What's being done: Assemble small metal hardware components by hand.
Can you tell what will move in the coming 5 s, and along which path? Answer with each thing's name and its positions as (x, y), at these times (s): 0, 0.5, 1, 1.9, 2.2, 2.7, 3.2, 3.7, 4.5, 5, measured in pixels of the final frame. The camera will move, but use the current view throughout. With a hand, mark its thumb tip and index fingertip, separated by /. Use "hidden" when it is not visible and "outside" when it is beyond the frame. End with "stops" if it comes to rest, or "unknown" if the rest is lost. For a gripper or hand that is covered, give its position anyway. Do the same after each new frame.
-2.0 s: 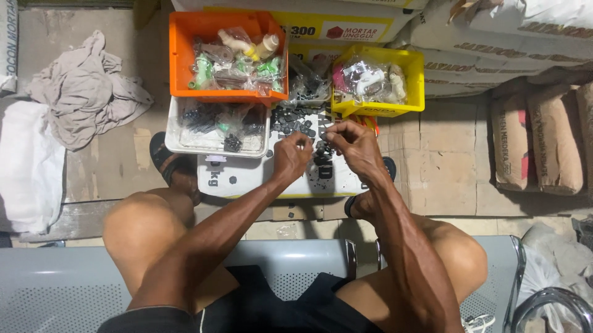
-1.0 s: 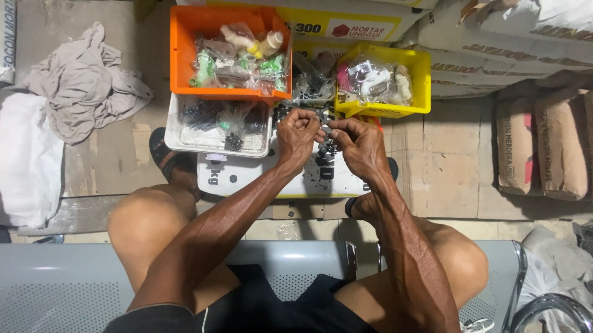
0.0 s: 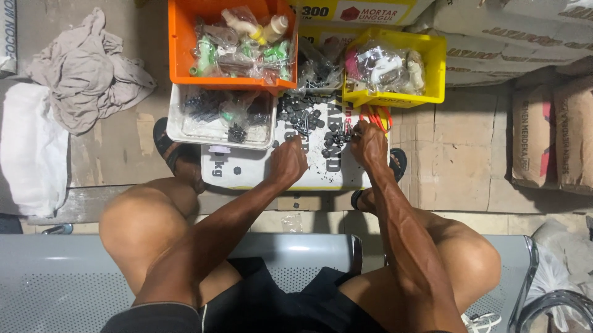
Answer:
small dark screw: hidden hidden (316, 109) (311, 124) (317, 115) (311, 121) (325, 124) hidden hidden hidden
left hand: (300, 155)/(300, 149) (302, 155)/(301, 151) (309, 112)/(309, 107) (302, 114)/(303, 110) (299, 109)/(301, 104) (308, 118)/(311, 117) (308, 135)/(309, 124) (287, 183)/(288, 182) (302, 135)/(305, 133) (307, 124)/(309, 124)
right hand: (355, 140)/(354, 134) (321, 129)/(315, 124) (315, 111)/(315, 104) (313, 135)/(312, 132) (319, 122)/(317, 109) (313, 126)/(311, 119) (325, 124)/(327, 122) (309, 128)/(310, 124) (332, 102)/(327, 93) (336, 102)/(331, 94)

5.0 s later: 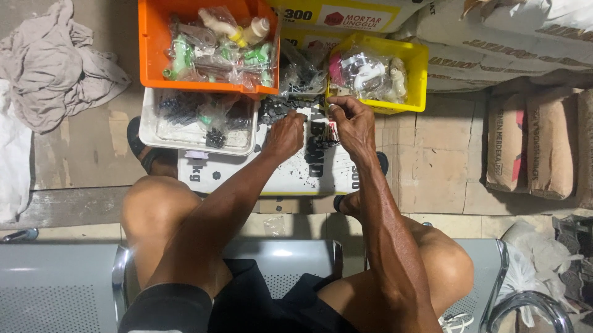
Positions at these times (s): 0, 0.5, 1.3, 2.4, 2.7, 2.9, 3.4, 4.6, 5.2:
small dark screw: (329, 105) (318, 106) (313, 112) hidden hidden hidden hidden hidden hidden
left hand: (300, 127)/(302, 127) (306, 112)/(309, 106) (304, 109)/(306, 105) (293, 181)/(291, 179) (287, 178)/(287, 178) (288, 176)/(288, 177) (275, 165)/(275, 171) (286, 147)/(285, 147) (300, 113)/(304, 109)
right hand: (333, 107)/(328, 99) (324, 112)/(323, 99) (317, 116)/(314, 110) (314, 127)/(318, 116) (323, 125)/(323, 127) (318, 128)/(321, 125) (318, 133)/(316, 133) (312, 134)/(306, 130) (318, 129)/(318, 117)

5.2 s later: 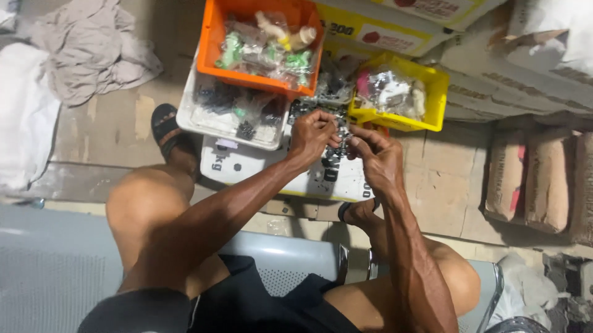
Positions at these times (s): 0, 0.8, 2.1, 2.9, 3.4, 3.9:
left hand: (337, 124)/(339, 121) (339, 131)/(343, 127) (307, 184)/(307, 185) (302, 179)/(300, 184) (317, 145)/(320, 141) (321, 143)/(325, 144)
right hand: (356, 139)/(356, 129) (348, 135)/(346, 128) (337, 138)/(335, 134) (320, 152)/(322, 147) (345, 136)/(342, 130) (348, 132)/(345, 128)

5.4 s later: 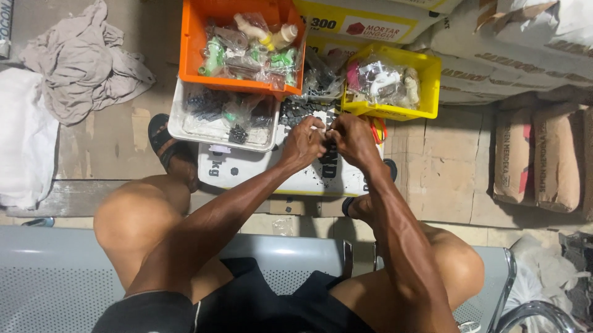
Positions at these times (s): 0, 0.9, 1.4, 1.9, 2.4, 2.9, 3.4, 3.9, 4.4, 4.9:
small dark screw: hidden hidden hidden hidden hidden hidden (316, 138) (315, 140) (319, 136) (321, 127)
left hand: (316, 132)/(324, 127) (297, 162)/(295, 157) (299, 159)/(301, 151) (300, 150)/(300, 150) (302, 149)/(303, 141) (302, 146)/(303, 146) (304, 141)/(307, 137) (307, 138)/(308, 135) (312, 137)/(317, 136) (315, 127)/(321, 124)
right hand: (331, 136)/(331, 132) (301, 140)/(301, 136) (315, 148)/(311, 143) (322, 144)/(327, 139) (323, 137)/(319, 140) (321, 147)/(320, 141) (317, 144)/(310, 132) (319, 138)/(319, 143) (319, 136)/(324, 133) (321, 129)/(321, 119)

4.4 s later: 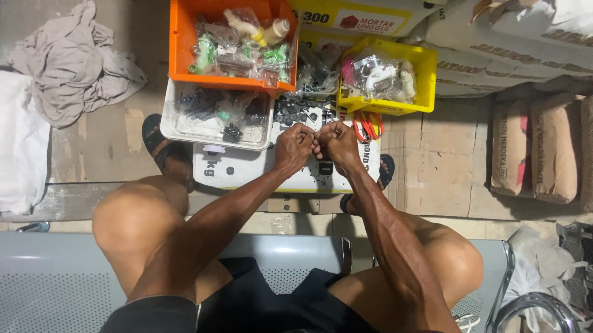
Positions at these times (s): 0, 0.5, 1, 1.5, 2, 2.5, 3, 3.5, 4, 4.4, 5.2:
small dark screw: hidden hidden hidden hidden hidden (367, 115) (349, 120) (337, 120) (331, 122) (328, 120) hidden
left hand: (310, 136)/(315, 135) (314, 126)/(319, 123) (295, 147)/(296, 143) (295, 151)/(293, 140) (296, 136)/(299, 125) (307, 139)/(309, 140) (324, 121)/(324, 112) (326, 124)/(327, 121) (325, 129)/(331, 127) (319, 120)/(321, 114) (304, 173)/(304, 167)
right hand: (318, 135)/(322, 131) (319, 127)/(319, 118) (339, 127)/(337, 128) (307, 124)/(306, 122) (313, 126)/(307, 111) (365, 115)/(364, 107) (358, 120)/(357, 118) (341, 123)/(341, 120) (336, 126)/(335, 122) (331, 127)/(329, 115) (316, 150)/(315, 148)

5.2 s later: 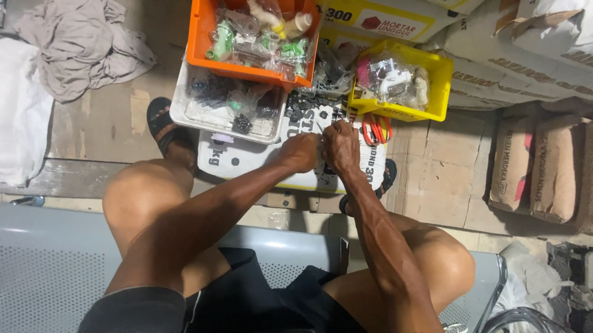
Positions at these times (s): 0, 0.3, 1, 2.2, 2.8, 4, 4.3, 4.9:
left hand: (314, 161)/(314, 156) (311, 157)/(318, 144) (312, 150)/(317, 147) (365, 128)/(366, 125) (351, 129)/(352, 125) (329, 130)/(330, 133) (309, 141)/(309, 143) (308, 140)/(309, 139)
right hand: (327, 141)/(327, 138) (363, 140)/(362, 132) (367, 146)/(364, 142) (383, 125)/(383, 120) (358, 129)/(361, 126) (366, 138)/(370, 130) (326, 135)/(324, 137) (333, 141)/(332, 138)

